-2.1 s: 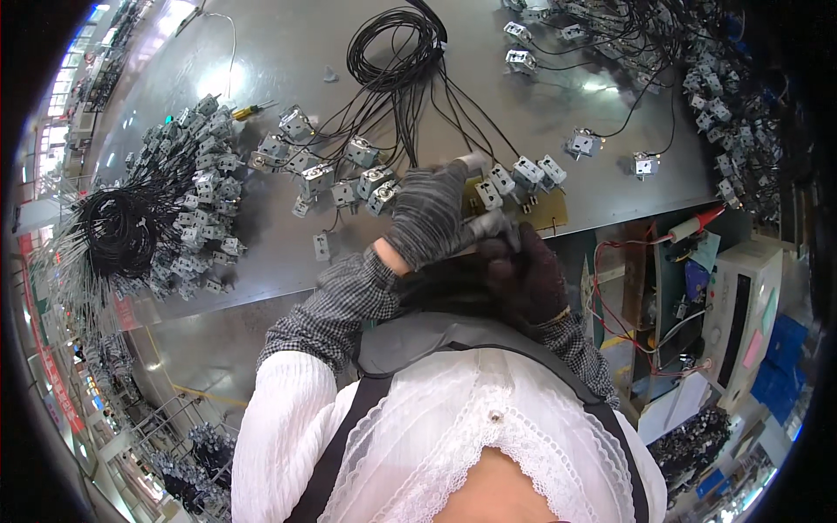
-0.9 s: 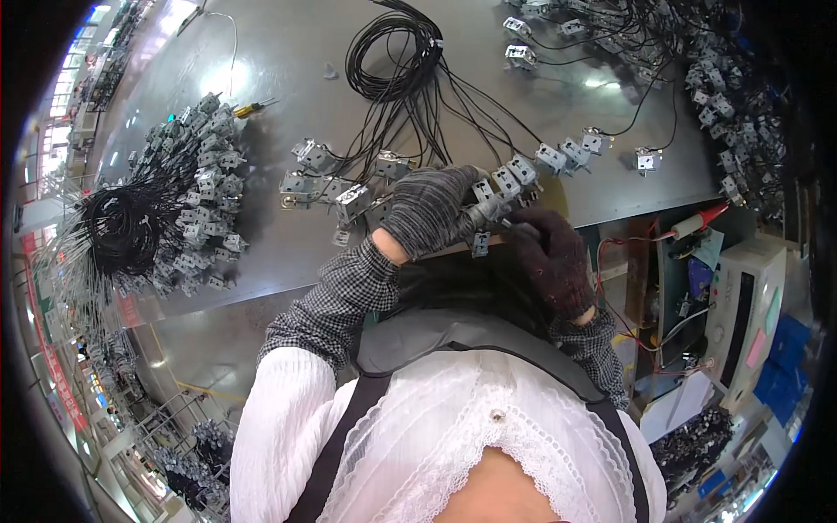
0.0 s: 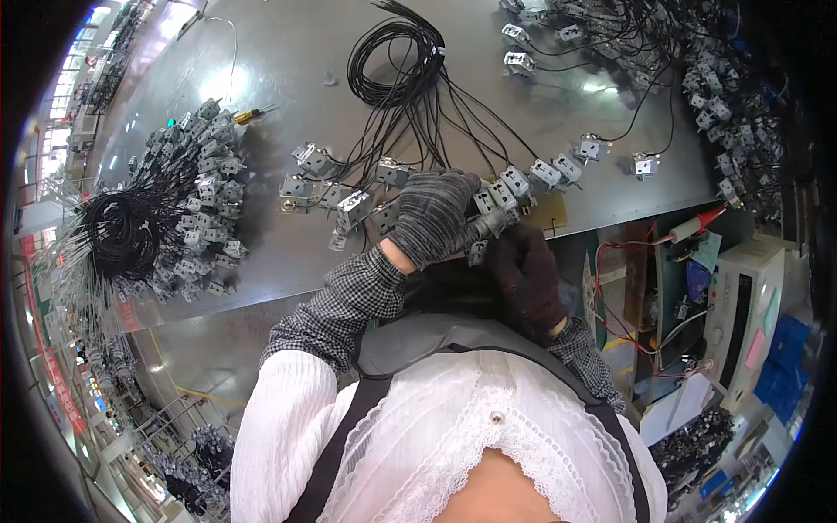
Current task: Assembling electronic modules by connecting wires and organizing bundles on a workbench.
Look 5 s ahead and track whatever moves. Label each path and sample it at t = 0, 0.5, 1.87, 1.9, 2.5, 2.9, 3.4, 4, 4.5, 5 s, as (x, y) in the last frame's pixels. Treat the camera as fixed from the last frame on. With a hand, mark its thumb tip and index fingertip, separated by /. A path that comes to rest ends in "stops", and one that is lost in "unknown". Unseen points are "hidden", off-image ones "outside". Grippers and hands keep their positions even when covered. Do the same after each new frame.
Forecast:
wired metal module: (484, 203) (487, 194) (509, 142) (505, 143) (484, 163) (484, 163) (484, 163) (484, 163) (484, 163) hidden
wired metal module: hidden hidden (489, 202) (487, 200) (483, 194) (480, 203) (485, 203) (494, 193) (495, 189) (538, 185)
wired metal module: hidden hidden hidden hidden hidden hidden hidden hidden (453, 189) (475, 197)
left hand: (496, 222)/(479, 189) (497, 209)/(479, 184) (501, 228)/(484, 187) (500, 222)/(480, 185) (497, 212)/(471, 184) (491, 223)/(466, 191) (500, 225)/(476, 188) (460, 217)/(463, 179) (463, 202)/(450, 175) (486, 210)/(475, 186)
right hand: (497, 253)/(504, 238) (522, 246)/(493, 251) (532, 176)/(518, 165) (530, 177)/(520, 166) (505, 242)/(509, 227) (496, 262)/(481, 261) (496, 250)/(503, 231) (525, 229)/(494, 235) (491, 235)/(473, 221) (520, 228)/(517, 216)

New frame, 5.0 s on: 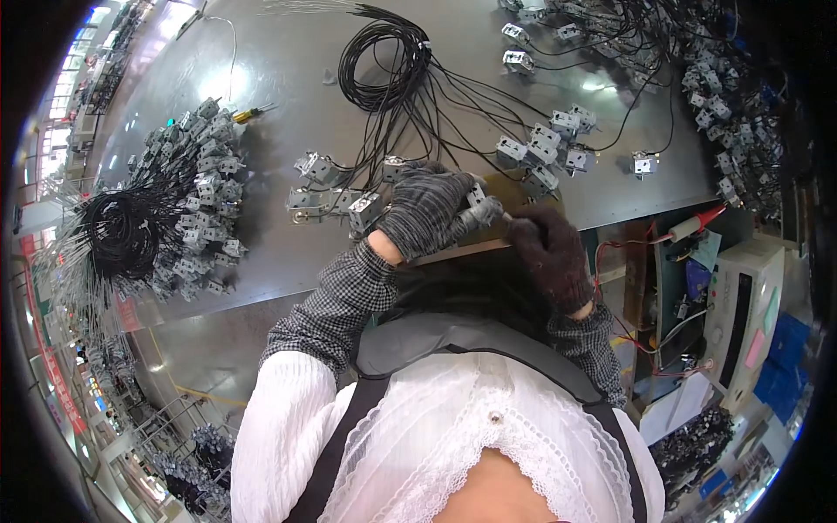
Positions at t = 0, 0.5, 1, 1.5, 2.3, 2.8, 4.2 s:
wired metal module: (476, 195) (479, 199) (481, 197) (486, 188) (504, 183) stops
left hand: (486, 208)/(476, 184) (495, 218)/(477, 189) (500, 217)/(478, 185) (467, 220)/(465, 163) (497, 198)/(472, 182) (500, 218)/(477, 191) (413, 151)/(409, 127)
right hand: (520, 226)/(518, 215) (487, 251)/(491, 238) (493, 244)/(499, 234) (527, 225)/(497, 228) (499, 232)/(500, 221) (501, 242)/(479, 250) (483, 237)/(462, 235)

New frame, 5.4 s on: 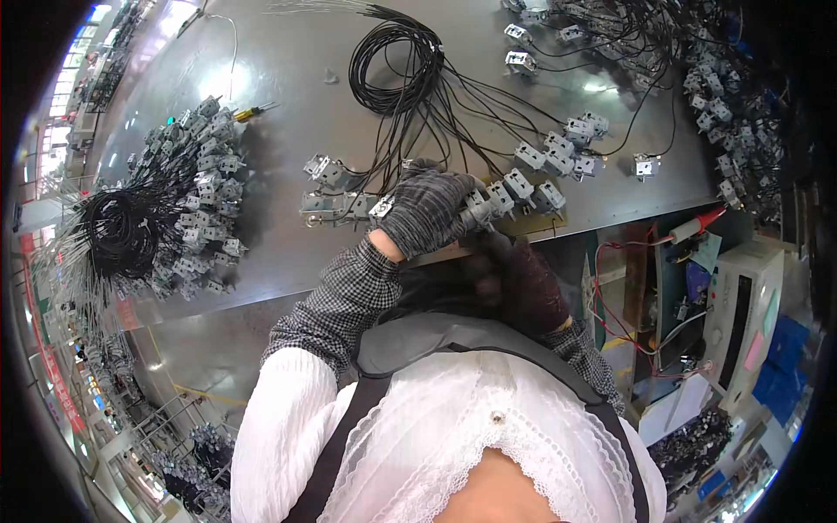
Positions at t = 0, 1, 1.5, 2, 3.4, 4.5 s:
wired metal module: (476, 201) (481, 198) (514, 162) (502, 158) (487, 172) (487, 172)
wired metal module: hidden hidden hidden (434, 209) (474, 199) (486, 204)
left hand: (485, 210)/(478, 191) (485, 204)/(483, 184) (445, 172)/(435, 140) (426, 160)/(429, 136) (480, 211)/(474, 186) (497, 222)/(475, 191)
right hand: (491, 253)/(493, 229) (514, 238)/(489, 245) (521, 200)/(500, 185) (518, 193)/(503, 177) (501, 239)/(500, 221) (498, 245)/(514, 223)

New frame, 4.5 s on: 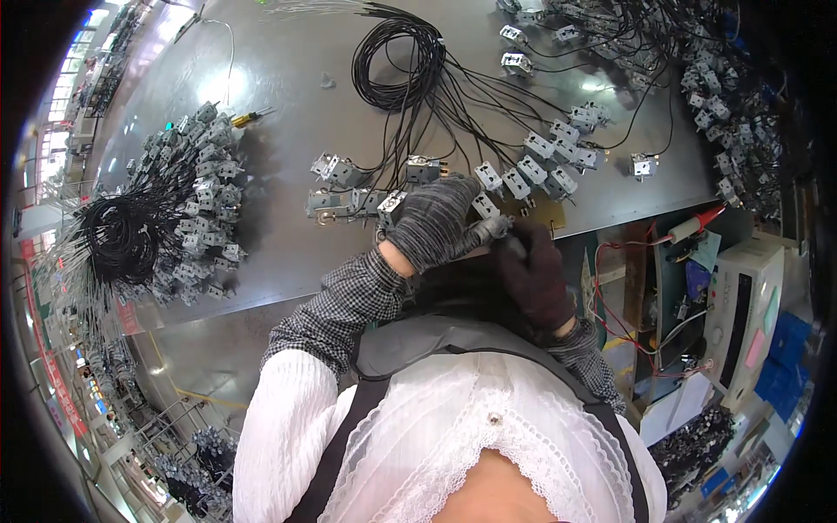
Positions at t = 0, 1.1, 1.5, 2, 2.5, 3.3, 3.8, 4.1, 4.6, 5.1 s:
wired metal module: (485, 207) (520, 172) (512, 153) (488, 170) (488, 170) (488, 170) (488, 170) (488, 170) hidden hidden
wired metal module: hidden (490, 191) (475, 193) (477, 196) (480, 204) (474, 198) (468, 199) (477, 195) (525, 171) (520, 170)
left hand: (496, 225)/(474, 194) (502, 235)/(517, 190) (490, 208)/(481, 181) (501, 208)/(477, 186) (503, 224)/(479, 187) (494, 214)/(485, 181) (426, 198)/(421, 149) (444, 171)/(431, 140) (460, 209)/(450, 171) (426, 194)/(421, 160)
right hand: (498, 248)/(514, 226) (541, 212)/(521, 191) (538, 181)/(527, 169) (495, 239)/(500, 224) (495, 251)/(506, 237) (514, 231)/(480, 239) (510, 234)/(476, 245) (486, 225)/(462, 224) (536, 202)/(521, 188) (449, 160)/(447, 147)

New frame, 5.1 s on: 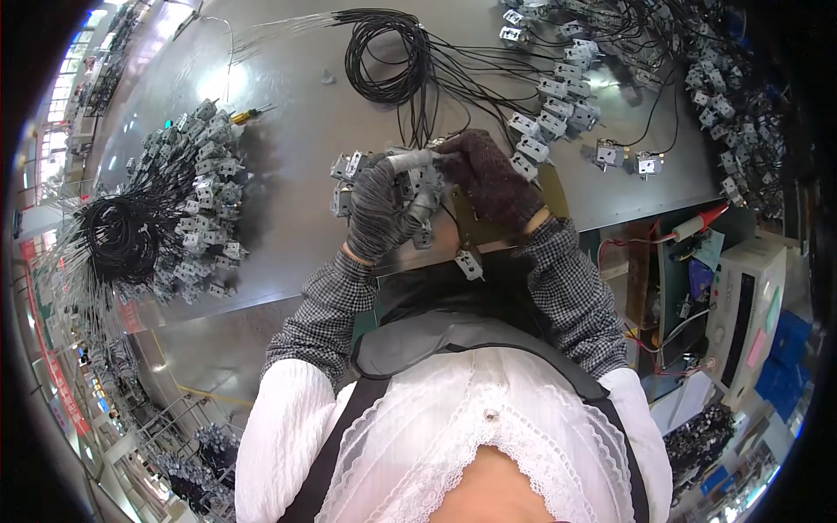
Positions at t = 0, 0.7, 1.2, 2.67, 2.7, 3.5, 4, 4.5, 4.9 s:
wired metal module: (466, 147) (482, 144) (480, 157) (480, 206) (482, 206) (493, 199) (525, 155) (509, 167) (509, 167)
left hand: (428, 191)/(423, 156) (427, 189)/(421, 171) (486, 173)/(494, 132) (489, 223)/(481, 190) (490, 222)/(481, 189) (482, 227)/(473, 173) (490, 222)/(482, 184) (492, 213)/(477, 187) (497, 223)/(485, 188)
right hand: (451, 156)/(449, 143) (498, 157)/(491, 137) (507, 179)/(497, 148) (489, 267)/(494, 244) (487, 272)/(490, 249) (513, 239)/(493, 248) (541, 179)/(523, 175) (497, 245)/(502, 226) (495, 256)/(498, 245)

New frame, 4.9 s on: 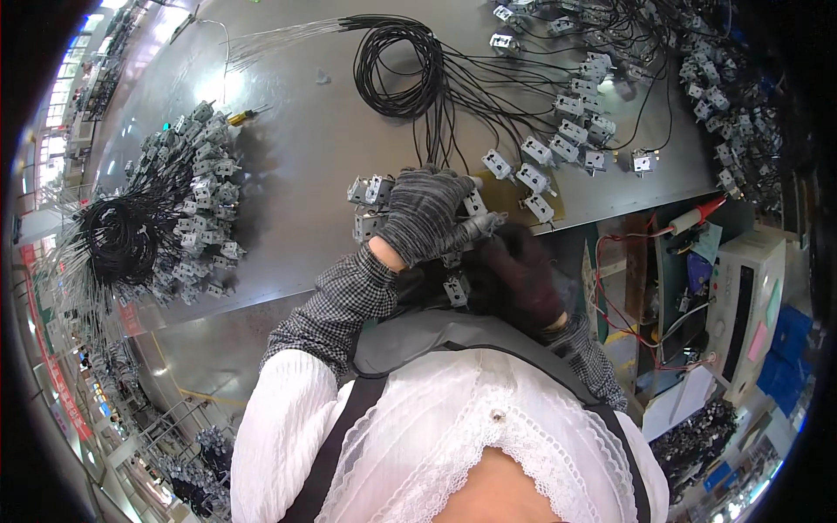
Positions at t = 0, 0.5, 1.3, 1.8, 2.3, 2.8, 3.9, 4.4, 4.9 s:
wired metal module: (475, 204) (476, 199) (466, 184) (488, 177) (488, 177) (488, 177) hidden hidden hidden
wired metal module: hidden hidden hidden (461, 190) (471, 200) (472, 196) (521, 141) (496, 149) (479, 159)
wired metal module: hidden hidden (444, 246) (444, 246) hidden hidden (468, 216) (464, 196) (469, 183)
left hand: (487, 218)/(475, 184) (491, 217)/(470, 181) (433, 234)/(436, 187) (468, 206)/(464, 178) (483, 216)/(464, 183) (486, 214)/(462, 184) (454, 232)/(461, 173) (483, 217)/(465, 180) (488, 196)/(465, 175)
right hand: (486, 251)/(489, 240) (498, 249)/(485, 238) (495, 233)/(485, 217) (505, 236)/(507, 215) (485, 254)/(493, 228) (509, 253)/(482, 248) (547, 171)/(529, 156) (528, 181)/(516, 167) (495, 228)/(500, 205)

